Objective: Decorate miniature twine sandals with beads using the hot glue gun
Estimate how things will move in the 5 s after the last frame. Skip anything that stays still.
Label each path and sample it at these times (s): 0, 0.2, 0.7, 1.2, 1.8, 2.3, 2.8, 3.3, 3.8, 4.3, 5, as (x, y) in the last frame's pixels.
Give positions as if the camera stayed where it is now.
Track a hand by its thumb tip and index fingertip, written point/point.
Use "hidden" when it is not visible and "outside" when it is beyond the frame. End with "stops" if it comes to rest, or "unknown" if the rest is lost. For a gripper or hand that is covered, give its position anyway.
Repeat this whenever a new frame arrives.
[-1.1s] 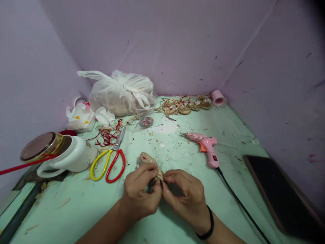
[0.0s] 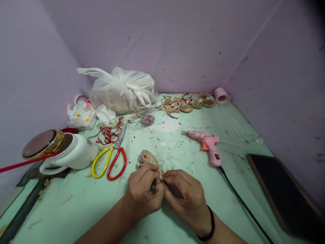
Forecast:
miniature twine sandal with red bead: (151, 163) (152, 161) (154, 164) (159, 165) (162, 166) (163, 163) (162, 163) (166, 164) stops
left hand: (156, 178)/(163, 178) (160, 179)/(168, 169) (153, 180)/(160, 167) (156, 181)/(163, 157) (159, 180)/(166, 153) (162, 183)/(162, 188) (160, 183)/(164, 181) (162, 184)/(166, 183) (163, 185)/(169, 182) (164, 186)/(169, 187) (160, 182)/(165, 185)
right hand: (167, 183)/(164, 185) (170, 179)/(168, 178) (168, 178)/(159, 177) (173, 180)/(162, 181) (177, 181)/(167, 180) (176, 182)/(169, 181) (170, 177)/(165, 175) (172, 180)/(164, 179) (176, 183)/(168, 184) (174, 183)/(170, 188) (173, 180)/(170, 179)

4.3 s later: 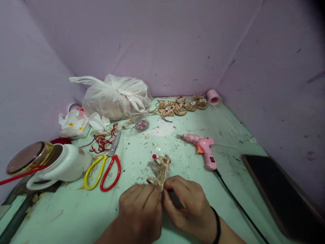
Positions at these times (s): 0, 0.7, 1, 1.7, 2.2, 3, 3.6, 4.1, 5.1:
miniature twine sandal with red bead: (161, 172) (159, 172) (158, 172) (161, 173) (149, 161) (160, 170) (160, 171) (160, 170) (157, 170)
left hand: (157, 196)/(163, 196) (154, 191)/(159, 194) (154, 192)/(159, 190) (154, 196)/(161, 192) (146, 184)/(151, 179) (151, 186)/(152, 177) (152, 183)/(158, 179) (148, 181)/(153, 177) (156, 183)/(159, 189)
right hand: (168, 192)/(164, 197) (167, 188)/(164, 188) (169, 190)/(161, 175) (166, 192)/(160, 189) (169, 183)/(169, 172) (173, 180)/(169, 173) (173, 179)/(168, 178) (175, 177)/(170, 176) (167, 182)/(168, 172)

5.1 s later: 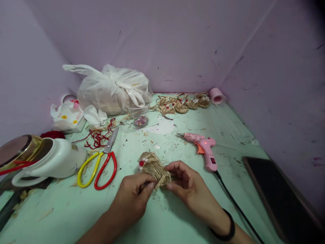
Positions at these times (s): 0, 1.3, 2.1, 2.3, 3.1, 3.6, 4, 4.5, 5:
miniature twine sandal with red bead: (155, 170) (163, 217) (164, 214) (162, 218) (155, 214) (159, 226) (159, 237) (160, 227) (161, 220)
left hand: (154, 183)/(156, 189) (154, 199)/(157, 205) (158, 193)/(159, 199) (153, 201)/(154, 207) (151, 194)/(156, 195) (152, 204)/(149, 217) (157, 206)/(158, 210) (159, 197)/(161, 202) (157, 198)/(159, 202)
right hand: (165, 183)/(166, 173) (162, 199)/(170, 185) (163, 191)/(172, 186) (161, 197)/(173, 194) (160, 192)/(177, 190) (159, 202)/(164, 189) (166, 203)/(166, 202) (165, 198)/(164, 194) (164, 197)/(164, 194)

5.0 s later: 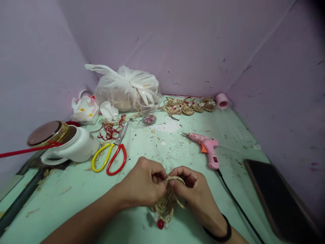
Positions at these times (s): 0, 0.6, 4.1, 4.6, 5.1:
miniature twine sandal with red bead: (167, 201) (169, 207) (167, 173) (171, 168) (166, 172)
left hand: (164, 184)/(165, 187) (165, 190)/(167, 196) unknown
right hand: (170, 183)/(170, 181) (173, 187)/(172, 184) (177, 173)/(177, 174) (183, 161)/(184, 159) (178, 162)/(178, 159)

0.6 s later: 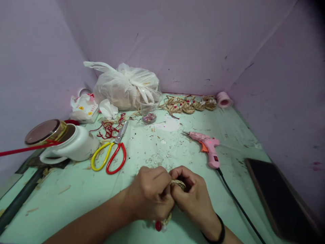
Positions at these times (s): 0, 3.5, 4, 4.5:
miniature twine sandal with red bead: (169, 207) (167, 172) (171, 168) (166, 171)
right hand: (174, 186)/(172, 184) (177, 172)/(177, 173) (183, 160)/(184, 158) (179, 161)/(178, 158)

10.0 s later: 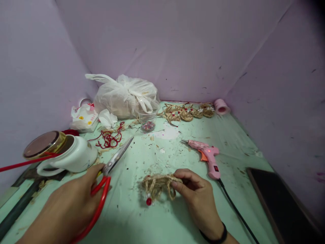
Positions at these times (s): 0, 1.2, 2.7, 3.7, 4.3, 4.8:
miniature twine sandal with red bead: (159, 186) (161, 189) (158, 176) (157, 174) (153, 177) (156, 178)
scissors with red and yellow handles: (102, 176) (114, 162) stops
left hand: (104, 177)/(105, 165) (161, 158)/(160, 170) (157, 170)/(152, 155) (157, 173)/(152, 157) (159, 174)/(159, 171) (162, 176)/(159, 177)
right hand: (171, 181)/(174, 177) (169, 184)/(176, 183) (169, 187)/(163, 185) (163, 188)/(168, 181) (167, 190)/(163, 194) (168, 193)/(161, 198)

